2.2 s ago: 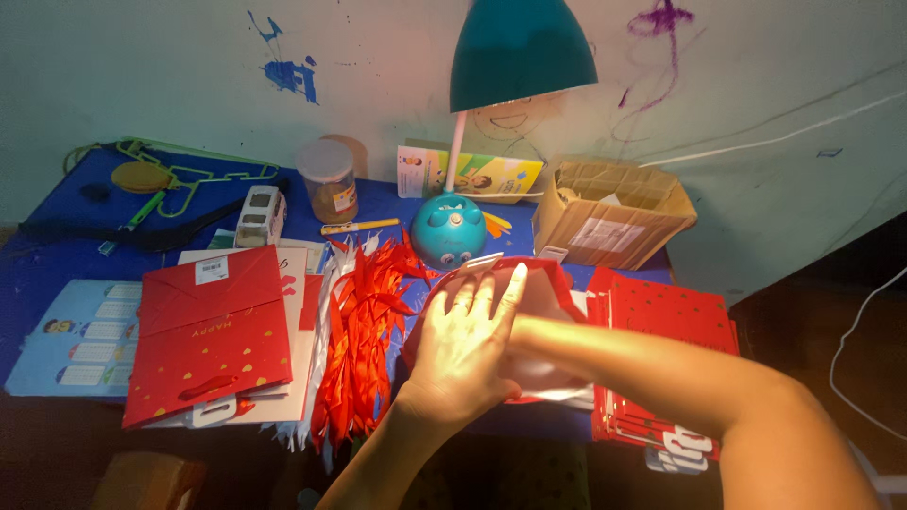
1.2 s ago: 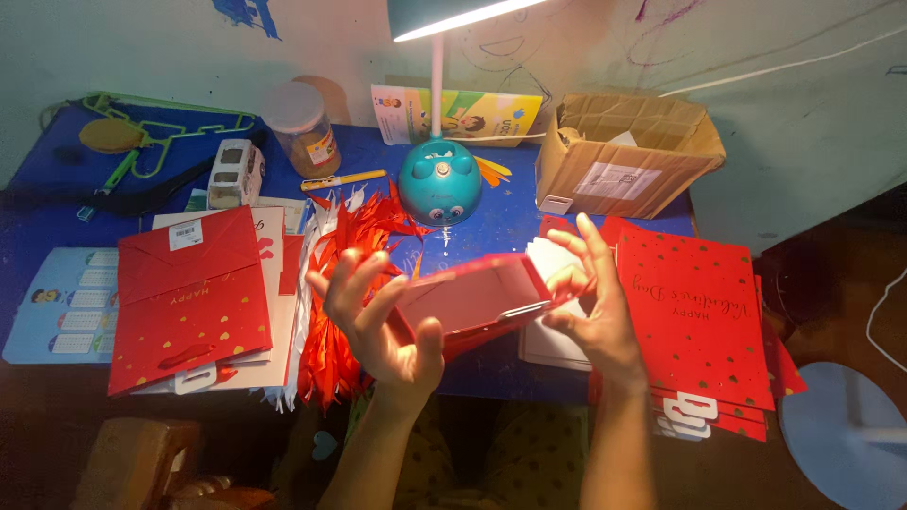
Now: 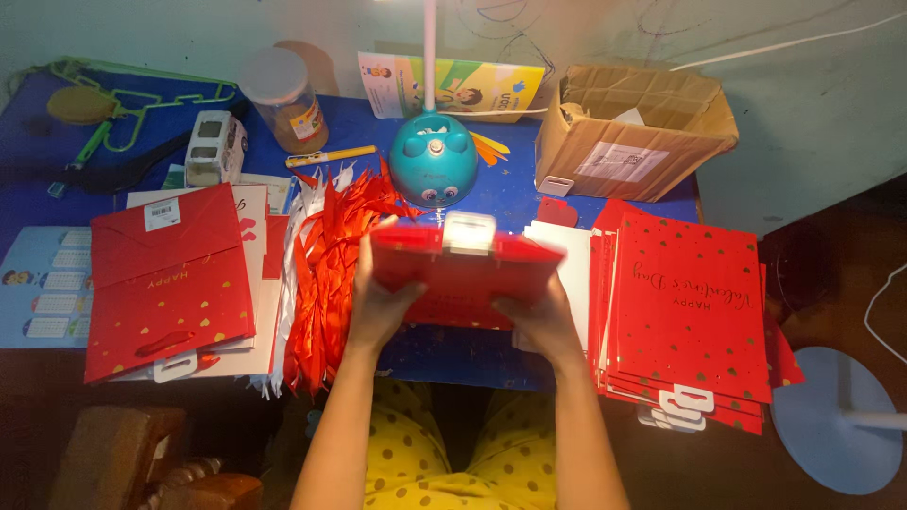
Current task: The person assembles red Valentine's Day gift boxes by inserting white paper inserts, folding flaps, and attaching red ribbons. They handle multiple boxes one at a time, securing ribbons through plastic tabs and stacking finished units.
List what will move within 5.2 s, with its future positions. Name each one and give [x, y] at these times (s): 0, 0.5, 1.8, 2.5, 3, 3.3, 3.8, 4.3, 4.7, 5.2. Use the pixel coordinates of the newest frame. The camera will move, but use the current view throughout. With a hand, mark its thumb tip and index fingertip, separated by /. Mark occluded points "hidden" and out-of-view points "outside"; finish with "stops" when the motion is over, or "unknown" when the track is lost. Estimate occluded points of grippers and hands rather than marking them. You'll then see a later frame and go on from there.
red Valentine's gift bag: [462, 275] [454, 295] [459, 312] [453, 308] stops
left hand: [431, 281]/[390, 223] [307, 286]/[375, 245] [433, 262]/[435, 228] [455, 314]/[428, 270] [489, 350]/[461, 300] [469, 296]/[450, 257] [473, 317]/[459, 279] [426, 262]/[409, 239] [515, 333]/[513, 293] [503, 347]/[498, 303]
right hand: [490, 305]/[516, 242] [519, 315]/[516, 289] [489, 259]/[491, 222] [495, 291]/[479, 271] [493, 290]/[478, 285] [492, 291]/[479, 281] [496, 293]/[481, 283] [493, 293]/[481, 283] [521, 268]/[501, 263] [513, 282]/[511, 270]

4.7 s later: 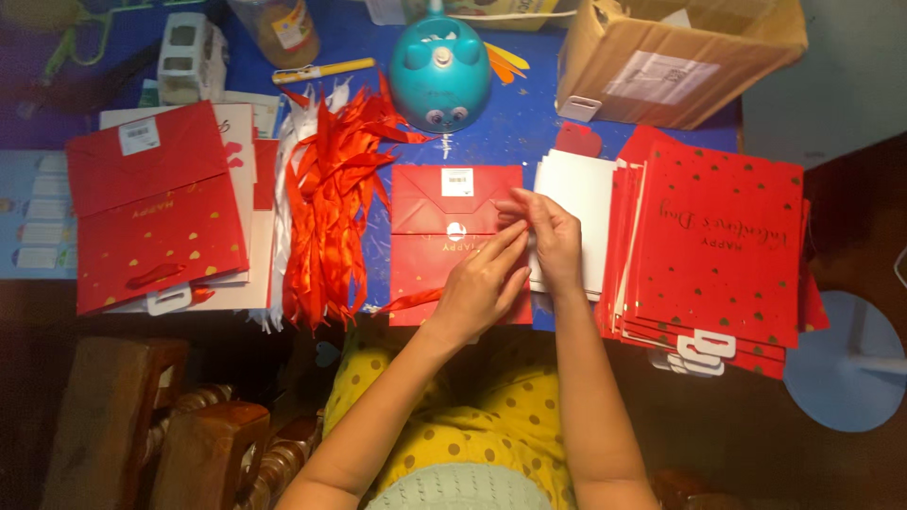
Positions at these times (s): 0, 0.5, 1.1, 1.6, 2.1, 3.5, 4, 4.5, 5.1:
red Valentine's gift bag: [456, 244] [456, 244] [456, 244] [458, 244] [455, 229] [467, 228] [474, 230] [480, 230] [470, 228]
red satin ribbon: [418, 299] [415, 298] [432, 312] [549, 325] [551, 250] [422, 245] [435, 248] [480, 259] [487, 256]
left hand: [525, 272]/[524, 230] [511, 287]/[508, 240] [508, 319]/[508, 280] [432, 332]/[441, 286] [451, 281]/[449, 275] [357, 222]/[363, 217] [379, 209]/[381, 209] [470, 210]/[462, 208] [513, 252]/[516, 251]
right hand: [534, 203]/[513, 198] [525, 218]/[523, 205] [572, 253]/[572, 240] [681, 366]/[659, 355] [590, 297]/[586, 300] [491, 297]/[493, 279] [498, 294]/[497, 281] [490, 294]/[495, 277] [521, 276]/[532, 248]

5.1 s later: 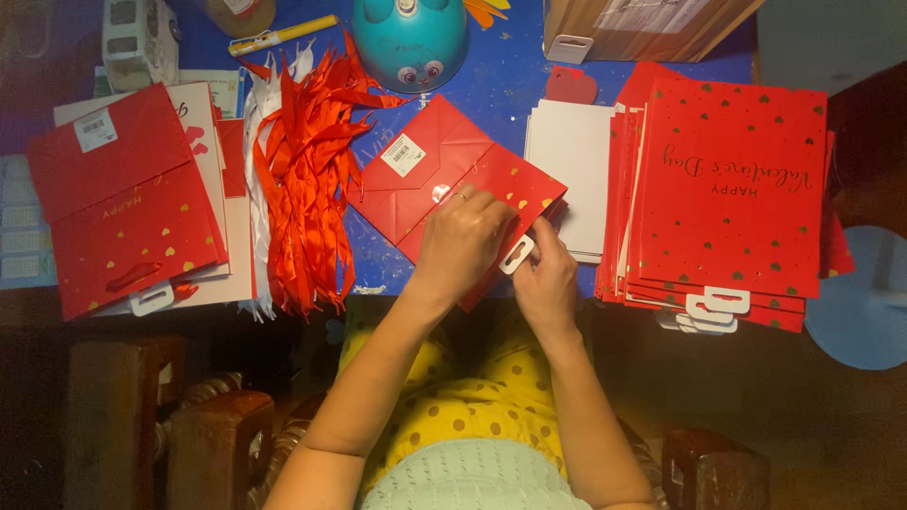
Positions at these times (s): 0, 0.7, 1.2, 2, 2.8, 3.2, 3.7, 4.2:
red Valentine's gift bag: [458, 195] [455, 195] [456, 194] [454, 193] [466, 190] [472, 191] [454, 214] [413, 224]
red satin ribbon: [477, 224] [486, 219] [485, 231] [488, 229] [541, 259] [513, 234] [460, 208] [427, 232]
left hand: [504, 217]/[507, 216] [498, 222]/[494, 191] [465, 216]/[479, 209] [482, 258]/[482, 203] [495, 267]/[499, 220] [489, 271]/[502, 243] [414, 236]/[431, 212] [435, 256]/[450, 243]
right hand: [516, 242]/[526, 211] [522, 231]/[523, 225] [543, 225]/[537, 224] [560, 219]/[551, 214] [594, 243]/[578, 237] [497, 283]/[492, 277] [477, 329]/[482, 283] [481, 297]/[499, 230]

